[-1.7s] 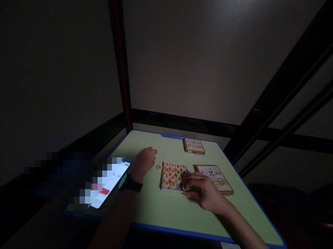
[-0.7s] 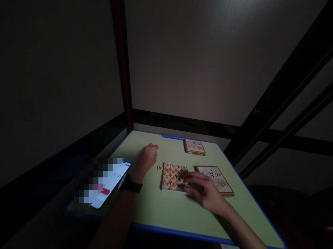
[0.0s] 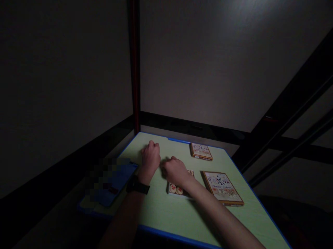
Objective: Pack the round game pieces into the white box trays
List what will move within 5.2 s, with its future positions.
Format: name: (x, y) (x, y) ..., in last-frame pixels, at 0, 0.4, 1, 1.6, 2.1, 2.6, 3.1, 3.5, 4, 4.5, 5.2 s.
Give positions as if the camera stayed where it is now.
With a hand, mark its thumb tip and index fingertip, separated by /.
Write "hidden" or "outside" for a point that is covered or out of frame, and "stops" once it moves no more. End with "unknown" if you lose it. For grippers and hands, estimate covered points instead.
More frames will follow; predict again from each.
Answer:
round wooden game piece: hidden (165, 153) (174, 161) (178, 164) (179, 176) (193, 186) (192, 193) (194, 194) (194, 194) hidden hidden
printed Chinese chess box lid: (222, 187) (222, 187) (222, 187) (222, 187) (222, 187) (222, 187) (222, 187) (218, 185) (219, 185) (191, 168) (183, 176)
left hand: (157, 151)/(159, 148) (164, 155)/(169, 150) (173, 164)/(178, 161) (178, 169)/(182, 160) (182, 187)/(182, 172) (147, 176)/(137, 169) (169, 172)/(166, 163) (176, 163)/(175, 168) (175, 166)/(175, 170) unknown
right hand: (167, 171)/(165, 171) (179, 165)/(175, 164) (183, 194)/(184, 189) (188, 184)/(183, 176) (189, 186)/(179, 180) (193, 188)/(189, 185) (185, 196)/(185, 195) (207, 181)/(206, 177) (210, 193)/(213, 180) (182, 170)/(185, 165) (167, 186)/(174, 175)

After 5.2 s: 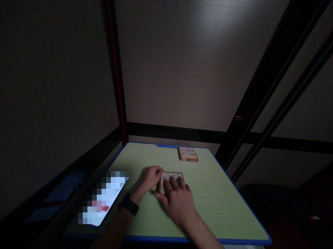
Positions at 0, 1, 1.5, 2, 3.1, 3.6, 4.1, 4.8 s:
printed Chinese chess box lid: (172, 181) (173, 185) (173, 187) (173, 183) (185, 154) (176, 174) (177, 173) (179, 175)
closed Chinese chess box: (188, 154) (188, 154) (188, 154) (188, 154) (185, 165) (176, 188) stops
left hand: (161, 170)/(163, 173) (170, 180)/(169, 172) (160, 178)/(156, 169) (167, 187)/(164, 178) (177, 159)/(180, 157) (167, 180)/(171, 175) (169, 163)/(167, 159) (172, 165)/(169, 162)
right hand: (157, 193)/(164, 181) (174, 188)/(173, 175) (184, 179)/(183, 172) (182, 188)/(183, 178) (192, 157)/(190, 156) (184, 176)/(183, 172) (181, 164)/(180, 160) (183, 166)/(181, 161)

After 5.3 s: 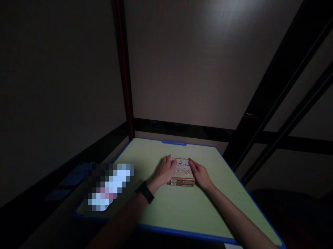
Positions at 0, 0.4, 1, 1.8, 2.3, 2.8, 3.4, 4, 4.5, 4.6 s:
printed Chinese chess box lid: (182, 169) (182, 172) (185, 182) (185, 182) (185, 182) (185, 182) (185, 182) (185, 182) (186, 177) (186, 177)
closed Chinese chess box: (182, 184) (183, 185) (188, 196) stops
left hand: (173, 160)/(171, 156) (170, 160)/(173, 162) (172, 163)/(175, 166) (174, 164)/(177, 167) (174, 164)/(176, 166) (174, 164)/(177, 165) (174, 165)/(176, 168) (171, 207)/(179, 168) (174, 197)/(179, 163) (174, 197)/(179, 163)
right hand: (189, 161)/(187, 159) (189, 162)/(186, 161) (189, 161)/(188, 172) (191, 159)/(187, 168) (191, 160)/(188, 164) (190, 160)/(189, 167) (187, 162)/(189, 170) (203, 211)/(188, 169) (201, 201)/(187, 166) (202, 201)/(188, 166)

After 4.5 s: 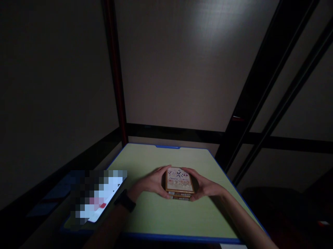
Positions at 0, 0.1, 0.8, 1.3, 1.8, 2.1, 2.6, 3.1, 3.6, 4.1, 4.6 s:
printed Chinese chess box lid: (180, 181) (179, 180) (179, 181) (181, 175) (203, 172) (221, 195) (219, 190) stops
white box tray: hidden hidden hidden (180, 191) (179, 182) (179, 182) (179, 182) (177, 182) (180, 185) (171, 165) (155, 160)
bunch of round wooden game pieces: hidden hidden hidden hidden (179, 181) (179, 181) (179, 181) (176, 182) (179, 184) (170, 164) (154, 159)
left hand: (169, 201)/(173, 167) (169, 201)/(173, 167) (168, 202)/(171, 165) (170, 198)/(170, 161) (174, 200)/(171, 162) (173, 202)/(173, 165) (171, 203)/(173, 166) (171, 202)/(172, 164) (170, 207)/(171, 162) (158, 156)/(169, 158) (146, 155)/(157, 152)
right hand: (194, 204)/(181, 169) (195, 204)/(181, 169) (194, 205)/(183, 167) (194, 197)/(186, 162) (213, 189)/(210, 161) (236, 218)/(222, 181) (200, 210)/(189, 170) (178, 206)/(169, 170) (181, 206)/(174, 171) (171, 182)/(166, 154) (153, 178)/(151, 150)

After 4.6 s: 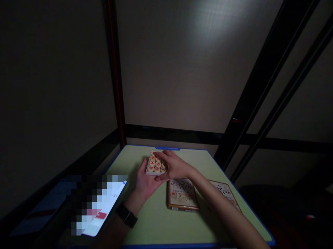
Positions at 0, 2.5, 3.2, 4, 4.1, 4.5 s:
white box tray: (158, 164) (154, 150) (145, 151) (140, 152) (139, 153) (135, 152)
bunch of round wooden game pieces: (157, 163) hidden hidden (145, 169) (145, 169) (143, 164)
left hand: (148, 159)/(159, 155) (158, 154)/(153, 146) (148, 153)/(143, 146) unknown

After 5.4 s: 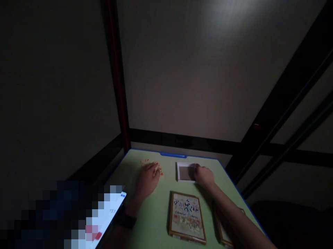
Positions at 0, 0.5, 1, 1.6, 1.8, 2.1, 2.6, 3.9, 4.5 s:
printed Chinese chess box lid: (229, 227) (229, 227) (229, 227) (229, 227) (229, 227) (229, 227) (229, 227) (222, 217) (228, 205)
white box tray: (187, 172) (191, 175) (191, 175) (191, 175) (191, 175) (191, 175) (191, 175) (191, 175) (194, 176)
bunch of round wooden game pieces: (152, 167) (152, 168) (151, 170) (146, 175) (142, 173) (140, 172) (143, 172) (148, 172) (148, 172)
left hand: (159, 170)/(161, 166) (163, 179)/(167, 172) (164, 179)/(169, 171) (150, 195)/(150, 193) (148, 188)/(149, 187) (143, 181)/(145, 179) (148, 182)/(150, 181) (181, 221)/(183, 199) (196, 187)/(192, 182)
right hand: (196, 171)/(195, 170) outside/(162, 223) (183, 223)/(174, 204) (140, 175)/(141, 165) (138, 171)/(136, 164) (139, 168)/(135, 165) (151, 167)/(146, 166) (223, 246)/(205, 205) (229, 231)/(210, 199)

